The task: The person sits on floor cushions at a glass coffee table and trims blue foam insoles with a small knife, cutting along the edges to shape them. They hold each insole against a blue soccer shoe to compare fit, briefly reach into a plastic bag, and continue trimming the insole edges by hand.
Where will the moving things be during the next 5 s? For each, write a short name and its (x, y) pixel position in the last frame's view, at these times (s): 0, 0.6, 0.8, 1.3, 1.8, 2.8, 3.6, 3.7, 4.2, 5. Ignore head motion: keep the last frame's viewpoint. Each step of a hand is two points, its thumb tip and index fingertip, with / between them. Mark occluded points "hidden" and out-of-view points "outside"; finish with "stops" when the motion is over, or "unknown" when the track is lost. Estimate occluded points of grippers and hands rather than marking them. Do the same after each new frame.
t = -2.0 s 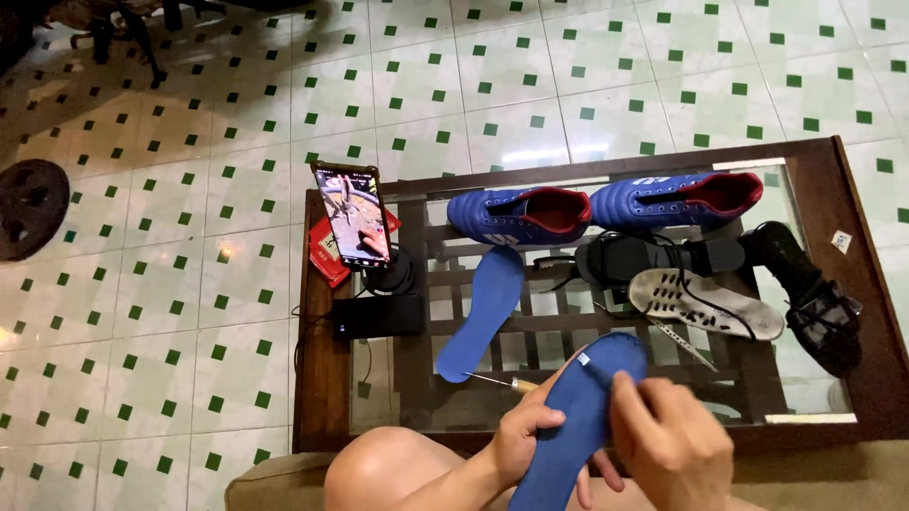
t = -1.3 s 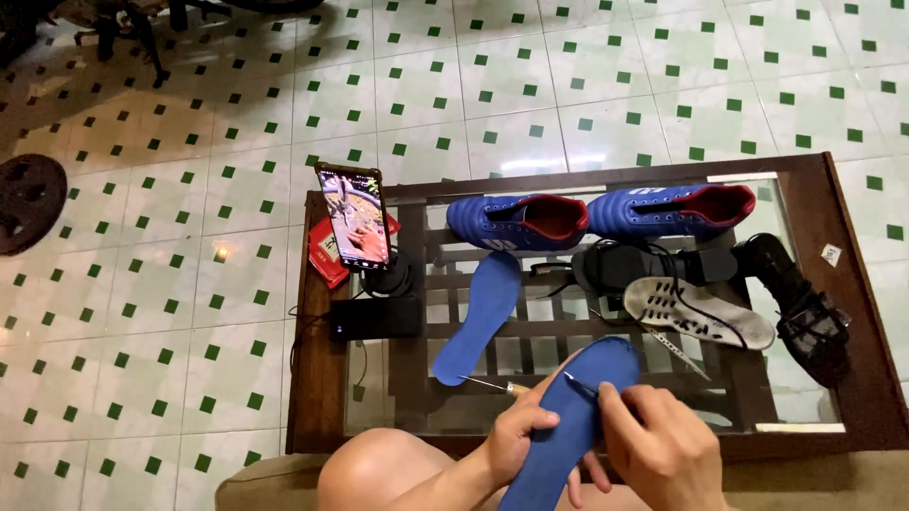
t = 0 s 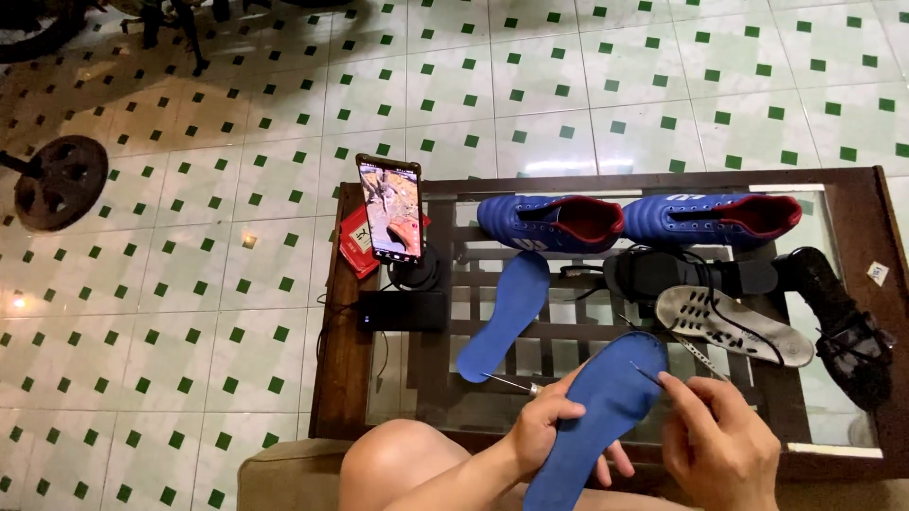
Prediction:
blue foam insole: (589, 430) (590, 430) (591, 431) (586, 436) (582, 440) (590, 447) (590, 446) (589, 450) (589, 452) (596, 453)
small knife with wooden handle: (658, 380) (639, 380) (637, 381) (649, 380) (666, 381) (663, 385) (662, 384) (655, 388) (652, 393) (670, 391)
left hand: (575, 413)/(620, 358) (576, 416)/(623, 365) (576, 416)/(625, 365) (578, 411)/(626, 361) (577, 377)/(622, 357) (589, 390)/(634, 372) (589, 396)/(635, 376) (593, 398)/(640, 378) (596, 402)/(644, 383) (599, 402)/(646, 382)
right hand: (683, 418)/(668, 379) (676, 412)/(647, 374) (674, 412)/(645, 373) (685, 404)/(654, 368) (707, 394)/(674, 369) (700, 401)/(672, 374) (694, 398)/(668, 376) (687, 401)/(663, 378) (687, 406)/(661, 382) (698, 407)/(671, 385)

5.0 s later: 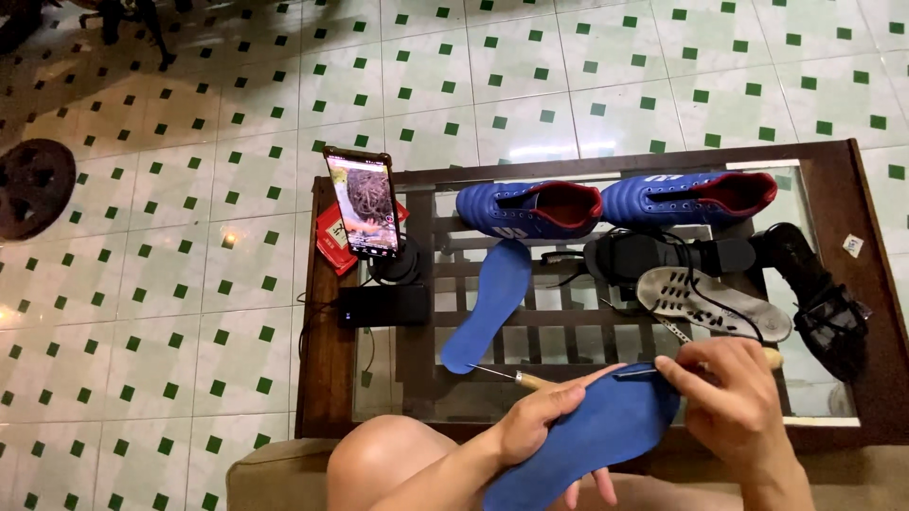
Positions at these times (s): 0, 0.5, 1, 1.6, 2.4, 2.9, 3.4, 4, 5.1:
blue foam insole: (582, 440) (577, 443) (583, 441) (578, 444) (581, 438) (572, 431) (582, 440) (559, 404) (536, 384)
small knife with wooden handle: (655, 373) (642, 379) (653, 372) (646, 381) (652, 373) (698, 342) (658, 359) (607, 380) (603, 415)
left hand: (583, 390)/(630, 366) (584, 393)/(631, 371) (583, 394)/(632, 371) (582, 389)/(631, 374) (581, 385)/(628, 381) (566, 381)/(614, 371) (568, 386)/(619, 396) (508, 347)/(579, 339) (497, 349)/(508, 314)
right hand: (682, 387)/(655, 367) (673, 388)/(647, 369) (677, 387)/(656, 364) (677, 395)/(651, 370) (675, 389)/(654, 367) (700, 362)/(688, 346) (610, 376)/(606, 389) (633, 388)/(624, 376) (582, 446)/(569, 392)

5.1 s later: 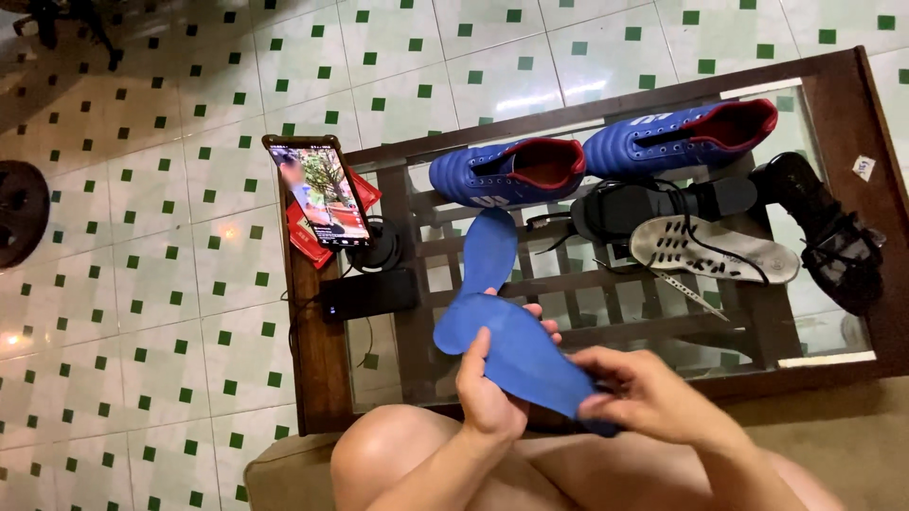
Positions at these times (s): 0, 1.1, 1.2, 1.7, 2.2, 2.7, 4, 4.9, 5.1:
blue foam insole: (528, 362) (603, 391) (601, 389) (601, 389) (608, 389) (607, 381) (606, 345) stops
small knife with wooden handle: (602, 386) (619, 366) (616, 363) (617, 356) (623, 357) (599, 367) (602, 349) (600, 355) (611, 346)
left hand: (481, 332)/(491, 291) (555, 382)/(586, 359) (555, 382)/(584, 356) (557, 381)/(588, 356) (561, 382)/(593, 359) (567, 386)/(601, 366) (572, 374)/(587, 331) stops
right hand: (583, 422)/(565, 365) (663, 377)/(627, 351) (664, 379)/(623, 349) (663, 378)/(620, 344) (671, 379)/(630, 344) (650, 384)/(610, 351) (635, 381)/(609, 340) (629, 386)/(612, 344) (641, 380)/(615, 341)

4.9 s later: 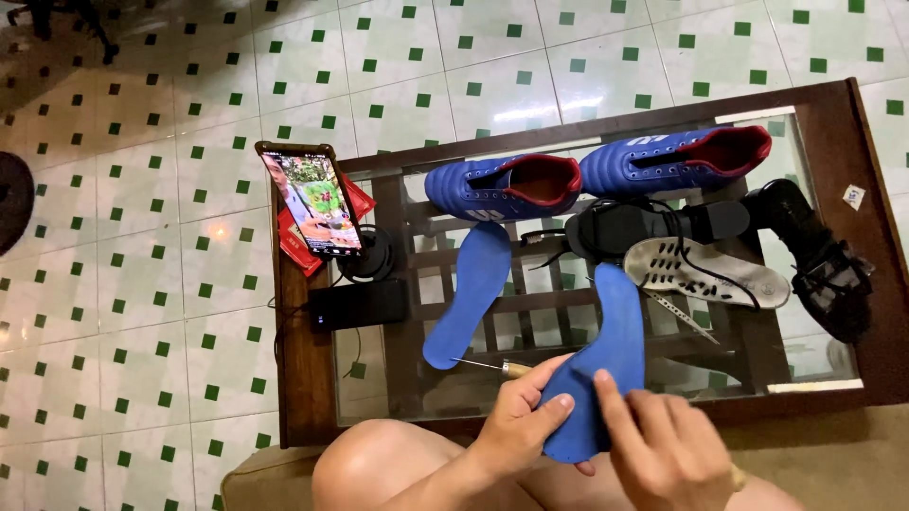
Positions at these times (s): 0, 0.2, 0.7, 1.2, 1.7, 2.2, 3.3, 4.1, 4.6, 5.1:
small knife with wooden handle: (594, 383) (605, 374) (596, 378) (592, 382) (596, 379) (592, 382) (602, 374) (590, 385) (589, 384) (609, 368)
right hand: (622, 416)/(606, 373) (634, 410)/(610, 370) (631, 412)/(610, 367) (623, 414)/(604, 373) (621, 409)/(610, 371) (617, 414)/(600, 380) (639, 409)/(608, 374) (614, 416)/(601, 376) (632, 415)/(603, 375) (640, 406)/(614, 368)

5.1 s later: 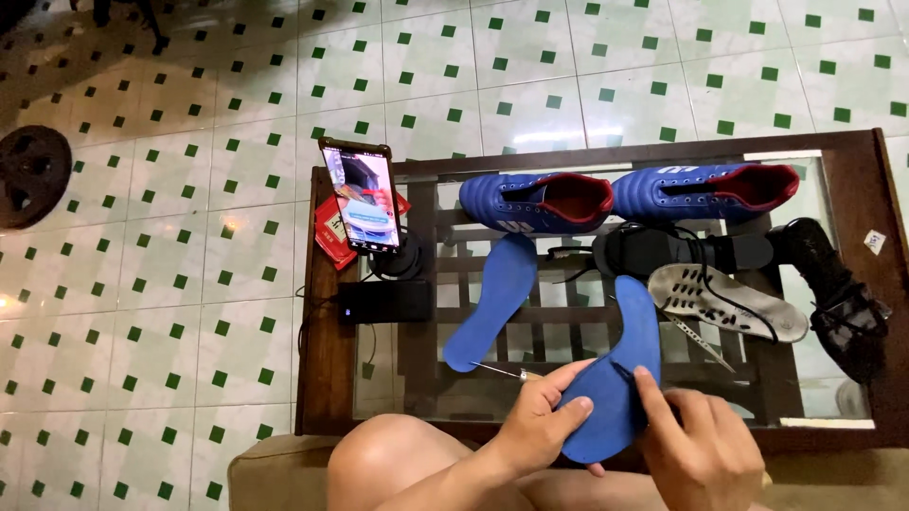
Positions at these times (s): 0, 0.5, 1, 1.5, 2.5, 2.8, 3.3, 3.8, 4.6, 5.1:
blue foam insole: (618, 375) (618, 373) (616, 375) (618, 373) (619, 372) (617, 372) (611, 375) (613, 372) (631, 414) (634, 418)
small knife with wooden handle: (632, 378) (609, 393) (623, 381) (617, 384) (624, 379) (618, 383) (618, 381) (615, 380) (647, 382) (642, 393)
left hand: (588, 405)/(609, 364) (587, 405)/(608, 364) (587, 405)/(609, 364) (586, 405)/(608, 361) (588, 404)/(609, 363) (586, 406)/(609, 363) (584, 403)/(608, 361) (583, 401)/(601, 360) (591, 420)/(621, 382) (594, 423)/(624, 387)
right hand: (659, 417)/(638, 376) (649, 422)/(622, 384) (656, 417)/(633, 378) (654, 416)/(629, 379) (658, 413)/(630, 376) (655, 419)/(630, 377) (649, 415)/(626, 377) (649, 411)/(623, 372) (676, 385)/(653, 370) (669, 396)/(651, 377)

